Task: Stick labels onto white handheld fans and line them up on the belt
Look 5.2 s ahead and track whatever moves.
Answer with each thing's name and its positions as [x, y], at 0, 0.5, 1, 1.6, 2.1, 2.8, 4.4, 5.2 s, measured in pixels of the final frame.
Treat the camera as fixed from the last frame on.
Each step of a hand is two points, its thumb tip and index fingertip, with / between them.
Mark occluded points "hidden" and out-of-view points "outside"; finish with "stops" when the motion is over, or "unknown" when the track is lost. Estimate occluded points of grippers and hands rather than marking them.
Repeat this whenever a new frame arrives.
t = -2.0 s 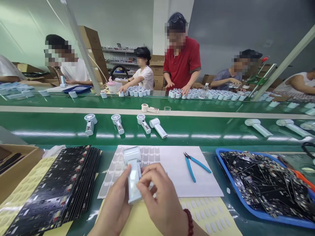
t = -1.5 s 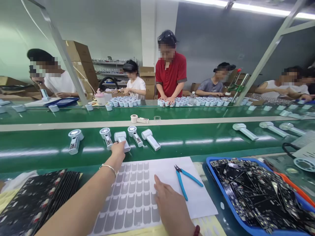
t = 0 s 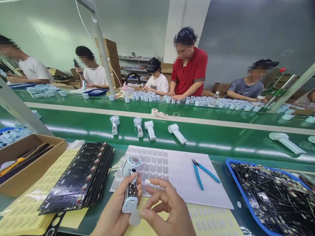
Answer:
white handheld fan: [131, 184] [125, 191] [125, 191] [111, 197] [127, 184] [147, 168] [152, 131] [152, 131]
white handheld fan: [139, 127] [139, 127] [139, 127] [139, 127] [139, 127] [139, 127] [156, 141] [123, 195]
left hand: [137, 178]/[135, 175] [132, 178]/[131, 180] [130, 181]/[129, 181] [122, 195]/[121, 198] [134, 181]/[134, 176] [144, 164]/[149, 162] [162, 147]/[162, 150] [133, 183]/[127, 186]
right hand: [143, 214]/[147, 184] [129, 213]/[134, 184] [123, 214]/[137, 177] [131, 220]/[126, 223] [135, 208]/[137, 211] [157, 178]/[154, 183] [176, 190]/[175, 174] [127, 218]/[136, 188]

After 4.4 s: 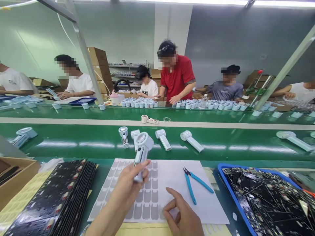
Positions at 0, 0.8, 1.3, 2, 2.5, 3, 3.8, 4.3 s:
white handheld fan: [142, 155] outside outside outside [93, 229] [121, 202] [129, 136] [131, 142]
white handheld fan: [124, 136] [124, 136] [124, 136] [124, 136] [124, 136] [124, 136] [124, 136] [145, 133]
left hand: [148, 160]/[149, 163] [114, 209]/[106, 215] [113, 208]/[104, 214] outside/[105, 224] [113, 208]/[118, 201] unknown
right hand: [168, 209]/[165, 190] outside/[114, 219] outside/[113, 217] outside outside [127, 220]/[126, 226] [159, 166]/[155, 155] [158, 166]/[155, 153]

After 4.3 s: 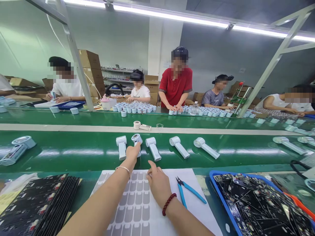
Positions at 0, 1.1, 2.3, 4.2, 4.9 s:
white handheld fan: [137, 143] outside outside outside [107, 176]
left hand: [142, 142]/[140, 144] [99, 231]/outside outside [100, 214]/[108, 209] unknown
right hand: [150, 176]/[147, 162] outside/[101, 231] outside/[105, 220] outside [156, 188]/[148, 174]

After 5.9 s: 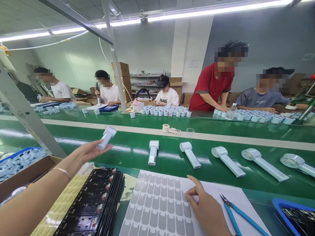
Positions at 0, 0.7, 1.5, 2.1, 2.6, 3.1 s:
white handheld fan: [106, 138] outside outside outside outside outside
left hand: [104, 141]/[108, 139] [145, 228]/[148, 227] [143, 227]/[139, 235] outside unknown
right hand: [191, 194]/[186, 178] outside outside outside/[166, 225] outside outside

